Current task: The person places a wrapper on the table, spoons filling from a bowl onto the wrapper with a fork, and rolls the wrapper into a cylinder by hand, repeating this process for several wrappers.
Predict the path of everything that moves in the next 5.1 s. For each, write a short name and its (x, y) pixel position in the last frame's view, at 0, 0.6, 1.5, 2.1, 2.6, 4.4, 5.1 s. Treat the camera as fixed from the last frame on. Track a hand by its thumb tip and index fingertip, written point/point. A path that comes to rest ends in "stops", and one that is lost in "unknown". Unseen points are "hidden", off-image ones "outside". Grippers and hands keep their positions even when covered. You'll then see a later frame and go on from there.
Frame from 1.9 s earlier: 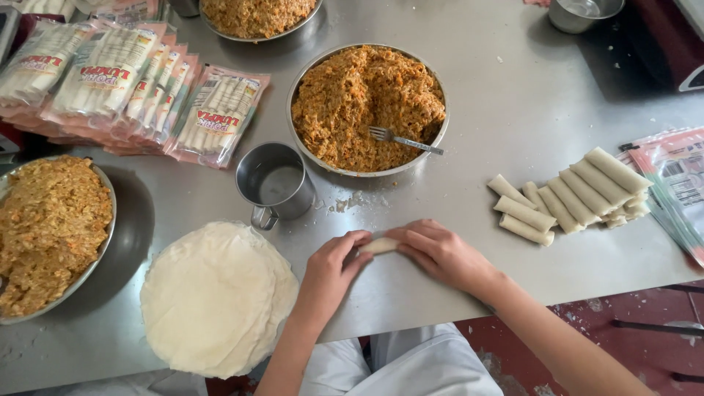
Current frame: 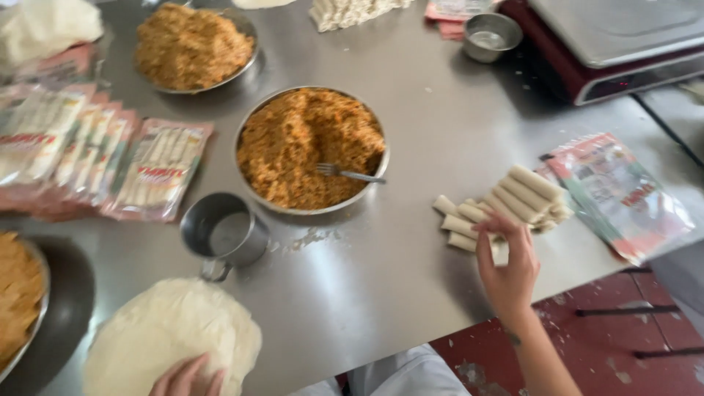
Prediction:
thin lumpia wrapper: (174, 343) (232, 344) (322, 322) (331, 325) (355, 334) (320, 358) (376, 314)
left hand: (221, 370)/(202, 357) (297, 346)/(300, 340) (350, 332)/(359, 322) (380, 303)/(353, 285) (361, 307)/(361, 301) (192, 386)/(143, 334) (360, 290)/(357, 258)
right hand: (487, 230)/(485, 224) (299, 341)/(297, 318) (400, 326)/(388, 302) (378, 308)/(373, 289) (382, 304)/(377, 291) (368, 348)/(364, 331) (397, 278)/(391, 251)

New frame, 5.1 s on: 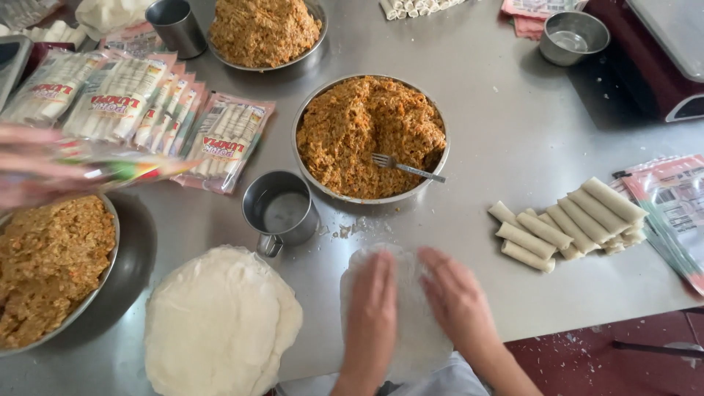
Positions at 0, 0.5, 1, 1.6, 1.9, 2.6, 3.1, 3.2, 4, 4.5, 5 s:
metal fork: (407, 168) (407, 168) (407, 168) (407, 168) (405, 165) (393, 168) (438, 298) (436, 341) (425, 342) (438, 323) (431, 298)
dollop of orange filling: hidden hidden hidden hidden hidden hidden (412, 295) (409, 340) (403, 345) stops
left hand: (385, 286)/(385, 253) (340, 306)/(363, 279) (402, 309)/(401, 275) (421, 353)/(362, 302) (433, 325)/(406, 280) (420, 318)/(395, 281) (397, 371)/(377, 314) (375, 378)/(373, 318) (351, 357)/(376, 321) (346, 356)/(371, 317) (352, 352)/(371, 317)
right hand: (425, 280)/(421, 251) (327, 238)/(314, 215) (294, 230)/(300, 211) (384, 287)/(363, 257) (413, 171)/(415, 165) (401, 167)/(374, 162) (449, 296)/(444, 296) (454, 338)/(444, 330) (429, 340)/(424, 335) (446, 326)/(444, 327) (435, 299)/(442, 301)

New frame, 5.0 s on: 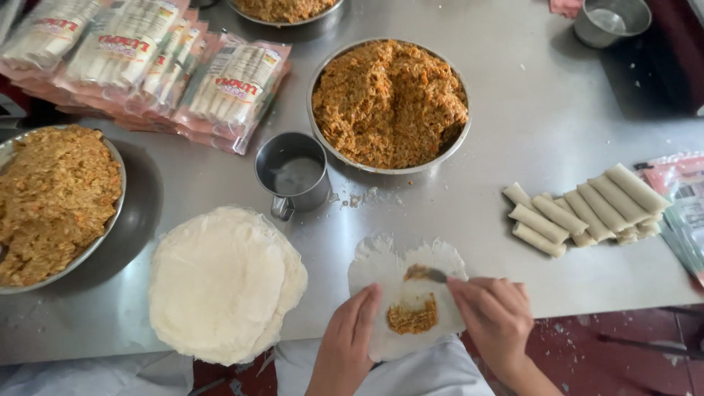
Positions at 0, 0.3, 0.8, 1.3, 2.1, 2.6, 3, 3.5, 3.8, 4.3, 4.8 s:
thin lumpia wrapper: (408, 297) (413, 268) (407, 281) (403, 275) (398, 268) (396, 268) (395, 259) (396, 248) (394, 236) (393, 214) (397, 238)
metal fork: (447, 279) (424, 141) (426, 133) stops
dollop of orange filling: (411, 317) (409, 293) (406, 296) (404, 298) hidden hidden hidden hidden hidden hidden hidden
left hand: (359, 327)/(383, 294) (393, 285)/(396, 275) (406, 325)/(407, 290) (375, 293)/(382, 289) (403, 301)/(392, 286) (398, 300)/(396, 279) (390, 281)/(393, 264) (387, 264)/(386, 242) (378, 241)/(385, 222) (387, 226)/(391, 214) (384, 247)/(391, 237)
right hand: (449, 281)/(456, 284) (435, 180)/(435, 142) (428, 313)/(417, 283) (432, 289)/(429, 284) (426, 291)/(439, 279) (411, 305)/(406, 278) (410, 287)/(407, 266) (410, 255)/(399, 240) (414, 233)/(398, 223) (404, 222)/(398, 213) (424, 245)/(403, 226)

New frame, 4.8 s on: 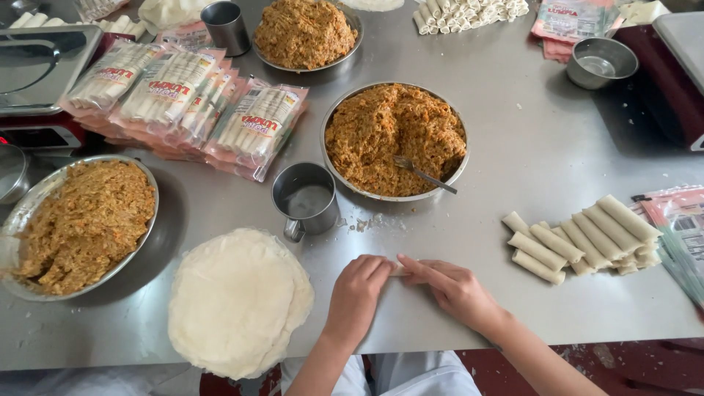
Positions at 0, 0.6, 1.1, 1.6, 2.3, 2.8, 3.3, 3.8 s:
thin lumpia wrapper: (398, 267) (404, 274) (408, 330) (587, 223) stops
thin lumpia wrapper: (236, 303) (236, 303) (236, 303) (236, 303) (248, 273) (250, 280) stops
left hand: (387, 276)/(393, 266) (394, 280)/(396, 268) (395, 328)/(396, 298) unknown
right hand: (424, 275)/(404, 255) (418, 278)/(411, 256) (425, 337)/(406, 299) (582, 235)/(621, 194) (580, 264)/(577, 262) (580, 262)/(573, 264) (573, 266)/(564, 268) (553, 263)/(549, 265)

